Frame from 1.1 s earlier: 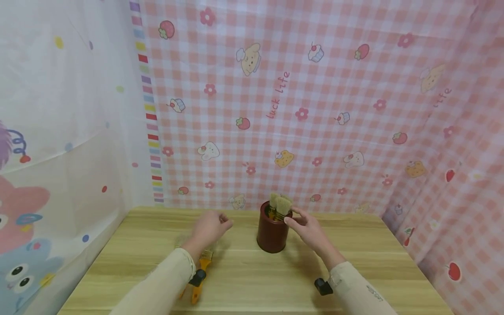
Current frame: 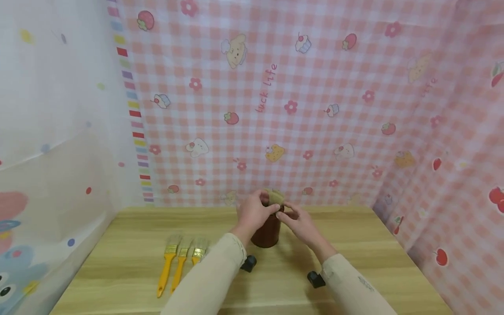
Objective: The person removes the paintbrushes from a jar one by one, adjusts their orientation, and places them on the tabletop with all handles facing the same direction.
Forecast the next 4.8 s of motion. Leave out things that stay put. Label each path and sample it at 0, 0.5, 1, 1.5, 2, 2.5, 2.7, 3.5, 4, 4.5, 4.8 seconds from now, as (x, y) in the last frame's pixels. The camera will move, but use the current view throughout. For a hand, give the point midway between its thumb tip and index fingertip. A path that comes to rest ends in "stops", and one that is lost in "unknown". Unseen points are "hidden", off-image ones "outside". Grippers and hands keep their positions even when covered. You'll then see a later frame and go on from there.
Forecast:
yellow-handled paintbrush: hidden (272, 201) (265, 194) (218, 199) (208, 252) (208, 264) (208, 265) (208, 271) stops
left hand: (272, 198) (274, 199) (261, 176) (216, 176) (211, 218) (211, 235) (209, 237) (223, 225) (259, 195) (265, 195) (265, 195)

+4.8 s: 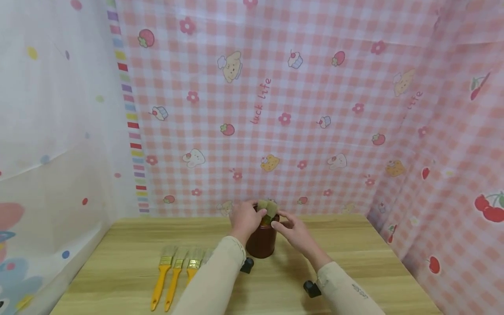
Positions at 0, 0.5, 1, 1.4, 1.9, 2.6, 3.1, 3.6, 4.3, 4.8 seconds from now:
narrow yellow-handled paintbrush: (262, 211) (261, 214) (241, 197) (218, 247) (219, 281) (213, 283) (214, 287) stops
yellow-handled paintbrush: (269, 214) (269, 214) (269, 214) (269, 214) (269, 214) (269, 214) (269, 214) (269, 214) (263, 207) (232, 222)
left hand: (261, 203) (261, 202) (234, 175) (224, 219) (226, 254) (222, 255) (227, 245) (262, 206) (264, 193) (234, 189)

